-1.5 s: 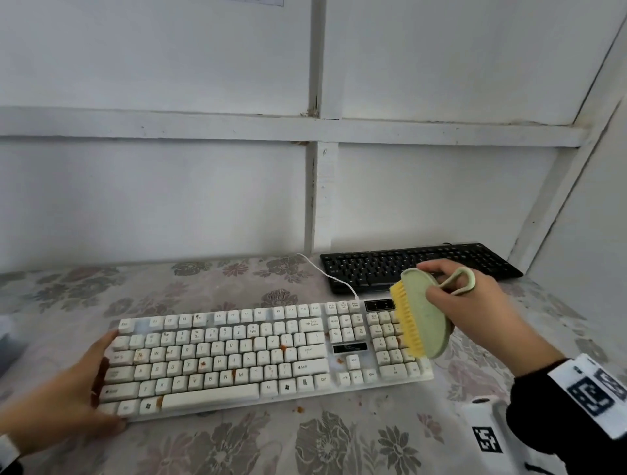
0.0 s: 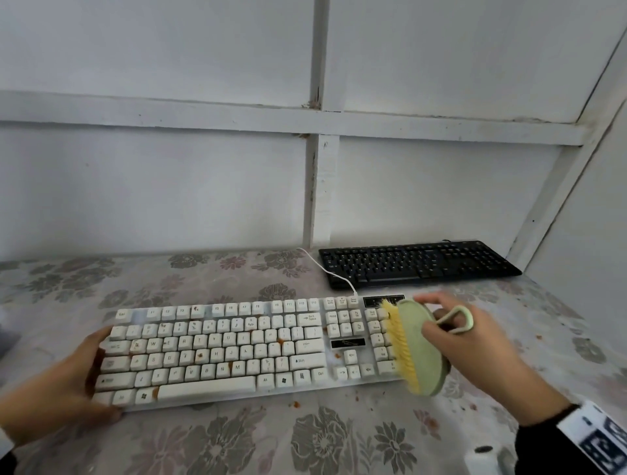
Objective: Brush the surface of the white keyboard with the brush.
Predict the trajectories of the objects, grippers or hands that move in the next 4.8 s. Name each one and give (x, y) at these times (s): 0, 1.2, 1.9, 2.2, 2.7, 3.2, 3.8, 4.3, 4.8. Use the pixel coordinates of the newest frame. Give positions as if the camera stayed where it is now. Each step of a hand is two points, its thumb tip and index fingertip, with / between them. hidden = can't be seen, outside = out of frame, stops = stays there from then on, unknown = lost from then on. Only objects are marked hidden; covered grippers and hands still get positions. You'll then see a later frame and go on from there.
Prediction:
green brush with yellow bristles: (416, 347) (403, 320) (403, 311) (418, 365) (409, 348) (381, 311) (390, 317) (398, 341) (406, 371)
right hand: (423, 324)/(406, 307) (410, 293)/(395, 274) (412, 287)/(397, 265) (419, 329)/(402, 317) (415, 323)/(398, 308) (389, 289)/(374, 270) (397, 292)/(379, 274) (403, 309)/(383, 294) (407, 332)/(388, 320)

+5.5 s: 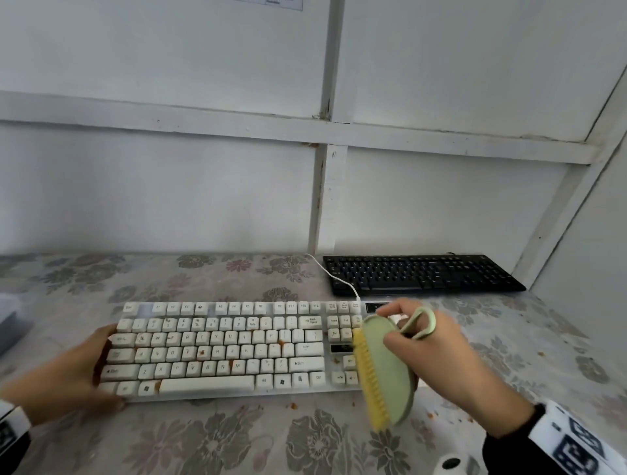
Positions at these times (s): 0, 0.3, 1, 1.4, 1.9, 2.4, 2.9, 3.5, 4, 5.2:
green brush with yellow bristles: (384, 371) (369, 324) (370, 336) (379, 330) (365, 372) (354, 357) (354, 344) (338, 334) (344, 332) (345, 332)
right hand: (385, 332)/(371, 319) (376, 301)/(362, 284) (378, 312)/(363, 294) (389, 302)/(373, 283) (365, 333)/(349, 321) (358, 330)/(343, 315) (361, 317)/(346, 301) (341, 306)/(328, 292) (351, 301)/(337, 286) (351, 294)/(336, 281)

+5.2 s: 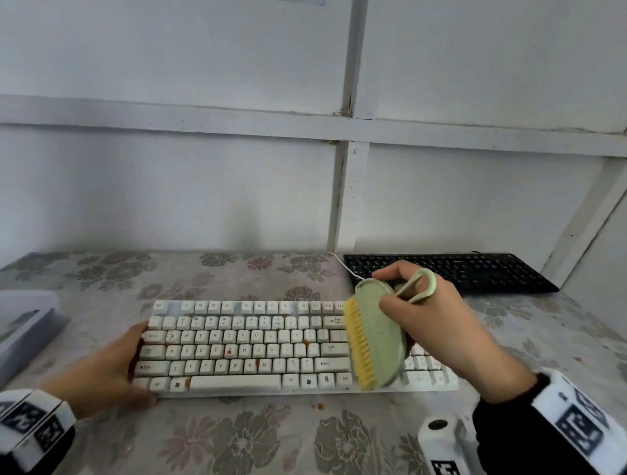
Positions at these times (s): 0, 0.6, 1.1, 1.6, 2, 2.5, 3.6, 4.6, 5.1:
green brush with yellow bristles: (375, 334) (360, 372) (351, 364) (350, 328) (355, 384) (332, 341) (335, 340) (324, 323) (323, 336)
right hand: (380, 295)/(366, 281) (365, 330)/(352, 319) (358, 335)/(344, 324) (359, 301)/(346, 285) (360, 344)/(349, 332) (340, 314)/(331, 298) (343, 306)/(332, 290) (330, 297)/(323, 279) (332, 306)/(321, 288)

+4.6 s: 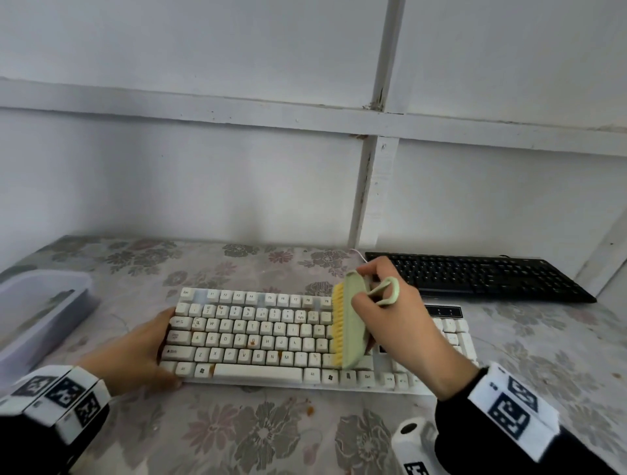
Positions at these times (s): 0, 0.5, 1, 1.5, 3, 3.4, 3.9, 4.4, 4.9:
green brush with yellow bristles: (351, 320) (350, 334) (339, 368) (339, 362) (323, 367) (320, 329) (323, 315) (309, 367) (305, 342)
right hand: (358, 294)/(351, 276) (361, 303)/(350, 285) (343, 338)/(337, 317) (342, 350)/(338, 324) (328, 337)/(320, 311) (328, 310)/(327, 289) (333, 295)/(330, 270) (313, 339)/(306, 315) (311, 328)/(307, 306)

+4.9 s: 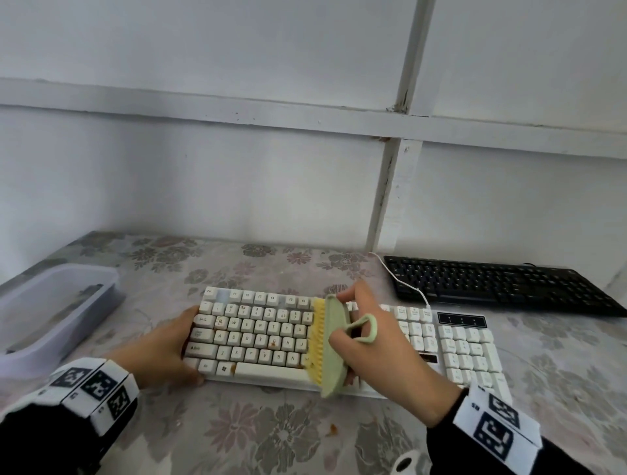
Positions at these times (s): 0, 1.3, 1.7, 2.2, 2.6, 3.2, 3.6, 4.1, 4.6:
green brush with yellow bristles: (328, 346) (312, 334) (316, 321) (306, 372) (307, 334) (293, 323) (295, 327) (290, 358) (285, 341)
right hand: (335, 332)/(331, 310) (319, 316)/(318, 297) (330, 297)/(329, 275) (312, 339)/(307, 317) (314, 317)/(313, 297) (300, 306)/(299, 285) (308, 303)/(306, 283) (298, 332)/(294, 311) (290, 322)/(290, 304)

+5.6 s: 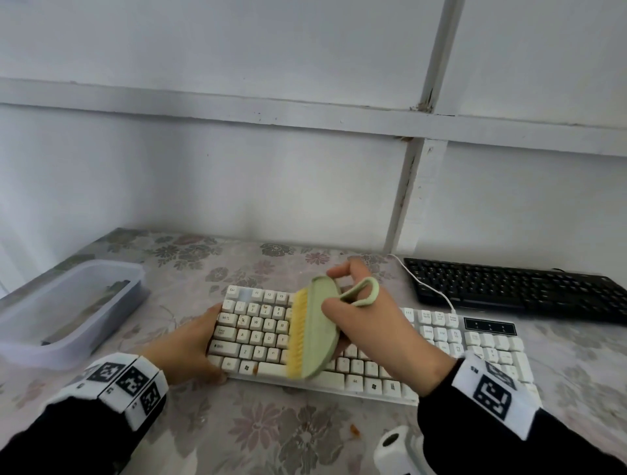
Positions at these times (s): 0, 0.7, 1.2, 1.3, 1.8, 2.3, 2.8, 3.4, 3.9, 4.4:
green brush with yellow bristles: (313, 328) (301, 313) (295, 371) (297, 330) (273, 352) (272, 325) (282, 301) (250, 368) (255, 332) (258, 292)
right hand: (325, 302)/(322, 280) (314, 289)/(315, 269) (299, 327)/(297, 308) (306, 299)/(306, 280) (275, 328)/(279, 306) (276, 306)/(281, 281) (285, 288)/(292, 262) (253, 331)/(254, 307) (253, 314)/(260, 291) (264, 276)/(270, 249)

